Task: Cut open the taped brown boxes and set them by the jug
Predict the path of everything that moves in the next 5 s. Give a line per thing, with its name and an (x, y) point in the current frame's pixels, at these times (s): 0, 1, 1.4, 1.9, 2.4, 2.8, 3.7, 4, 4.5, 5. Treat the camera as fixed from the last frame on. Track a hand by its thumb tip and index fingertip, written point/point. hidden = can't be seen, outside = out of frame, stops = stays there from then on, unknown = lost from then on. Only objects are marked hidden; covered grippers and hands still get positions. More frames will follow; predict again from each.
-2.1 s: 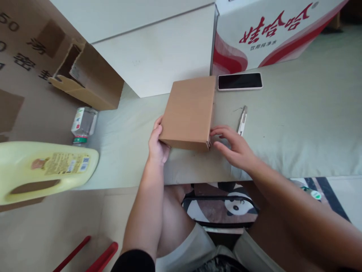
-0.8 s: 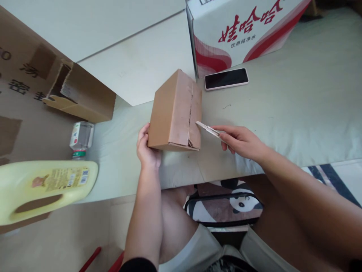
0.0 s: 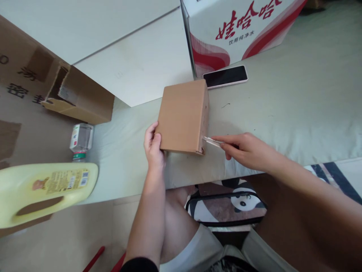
small taped brown cardboard box: (183, 117) (191, 122) (190, 122) (191, 122) (191, 122) (191, 122) (191, 118) (191, 118) (192, 118) (197, 115)
white utility knife: (221, 145) (221, 168) (218, 176) (238, 153) (243, 129) (250, 127) stops
left hand: (159, 132)/(157, 124) (163, 132)/(162, 124) (163, 132)/(163, 124) (164, 132)/(163, 124) (163, 132)/(163, 124) (165, 132)/(164, 124) (154, 131)/(167, 126) (156, 130)/(171, 128) (158, 130)/(173, 130) (161, 133)/(176, 127)
right hand: (219, 145)/(207, 141) (214, 170)/(212, 168) (207, 173)/(207, 172) (233, 159)/(230, 161) (233, 132)/(230, 127) (216, 150)/(208, 144) (219, 146)/(209, 134) (219, 146)/(209, 134) (219, 147)/(209, 134) (221, 144)/(211, 136)

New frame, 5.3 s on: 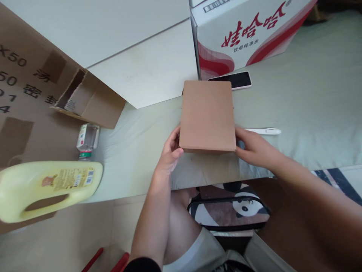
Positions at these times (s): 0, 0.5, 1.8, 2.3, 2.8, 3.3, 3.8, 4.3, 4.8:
small taped brown cardboard box: (208, 116) (209, 117) (205, 116) (207, 115) (207, 115) (209, 115) (205, 114) (201, 114) (208, 109)
left hand: (182, 150)/(185, 128) (182, 151)/(186, 126) (169, 140)/(183, 124) unknown
right hand: (230, 145)/(219, 137) (231, 145)/(220, 135) (227, 143)/(220, 129) (227, 145)/(220, 128) (227, 145)/(220, 129) (231, 146)/(223, 133) (230, 143)/(223, 128) (226, 146)/(220, 129) (232, 131)/(227, 132)

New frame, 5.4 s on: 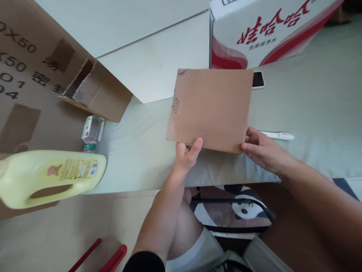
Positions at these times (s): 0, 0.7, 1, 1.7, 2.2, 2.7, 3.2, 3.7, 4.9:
small taped brown cardboard box: (212, 110) (202, 113) (198, 115) (192, 120) (194, 123) (199, 126) (201, 127) (203, 128) hidden
white utility knife: (269, 135) (263, 133) (284, 115) (258, 123) (289, 104) (260, 122) (269, 115) (260, 123) (265, 116)
left hand: (201, 138)/(194, 122) (170, 129)/(173, 121) unknown
right hand: (238, 142)/(236, 135) (248, 128)/(250, 133) (261, 130)/(258, 118) (260, 132)/(255, 123) (279, 117)/(274, 116) (260, 129)/(251, 123) (266, 124)/(258, 119) (263, 127)/(254, 125) (268, 122)/(259, 119)

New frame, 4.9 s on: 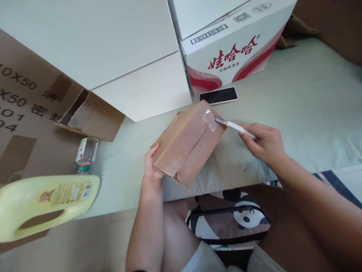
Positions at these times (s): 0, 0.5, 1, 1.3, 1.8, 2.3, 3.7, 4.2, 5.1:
small taped brown cardboard box: hidden (186, 145) (185, 139) (184, 138) (181, 138) (168, 129) (185, 130) (191, 132) (184, 130)
white utility knife: (236, 127) (232, 132) (230, 131) (229, 132) (226, 135) (215, 143) (231, 135) (231, 135) (239, 133)
right hand: (240, 132)/(235, 129) (237, 134)/(228, 130) (230, 134)/(223, 127) (229, 135)/(222, 129) (226, 138)/(218, 131) (219, 146)/(211, 142) (213, 159)/(211, 146) (218, 146)/(220, 150) (238, 139)/(234, 127)

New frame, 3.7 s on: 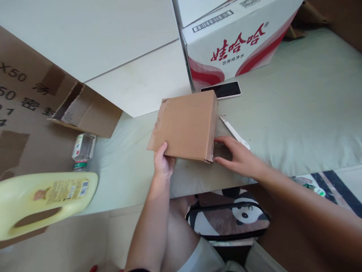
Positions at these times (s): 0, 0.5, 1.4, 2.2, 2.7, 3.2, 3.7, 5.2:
small taped brown cardboard box: (186, 126) (192, 129) (184, 126) stops
white utility knife: (235, 133) (235, 133) (242, 131) (230, 137) (232, 128) (229, 130) (226, 135) (221, 142)
left hand: (167, 141)/(164, 135) (173, 142)/(168, 135) (158, 140)/(160, 132) stops
right hand: (215, 157)/(213, 143) (220, 144)/(222, 148) (241, 137)/(237, 124) (232, 138)/(227, 134) (233, 133)/(233, 132) (231, 134)/(232, 133) (227, 139)/(227, 140) (224, 145)/(224, 146)

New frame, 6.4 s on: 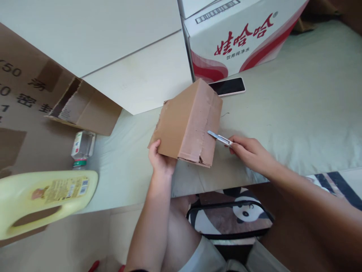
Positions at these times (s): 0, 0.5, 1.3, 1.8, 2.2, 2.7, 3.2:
small taped brown cardboard box: (188, 124) (189, 124) (189, 124) (190, 123) (200, 125) (181, 121) (183, 121)
white utility knife: (227, 142) (228, 141) (237, 141) (250, 145) stops
left hand: (160, 138)/(163, 130) (160, 138)/(163, 130) (160, 138)/(162, 130) (162, 138)/(164, 129) (165, 137)/(170, 131) (163, 140)/(160, 133) (157, 140)/(160, 130)
right hand: (230, 145)/(233, 154) (228, 142)/(232, 152) (238, 141)/(237, 142) (225, 141)/(222, 135) (226, 134)/(222, 133) (218, 142)/(214, 134) (218, 142)/(213, 133)

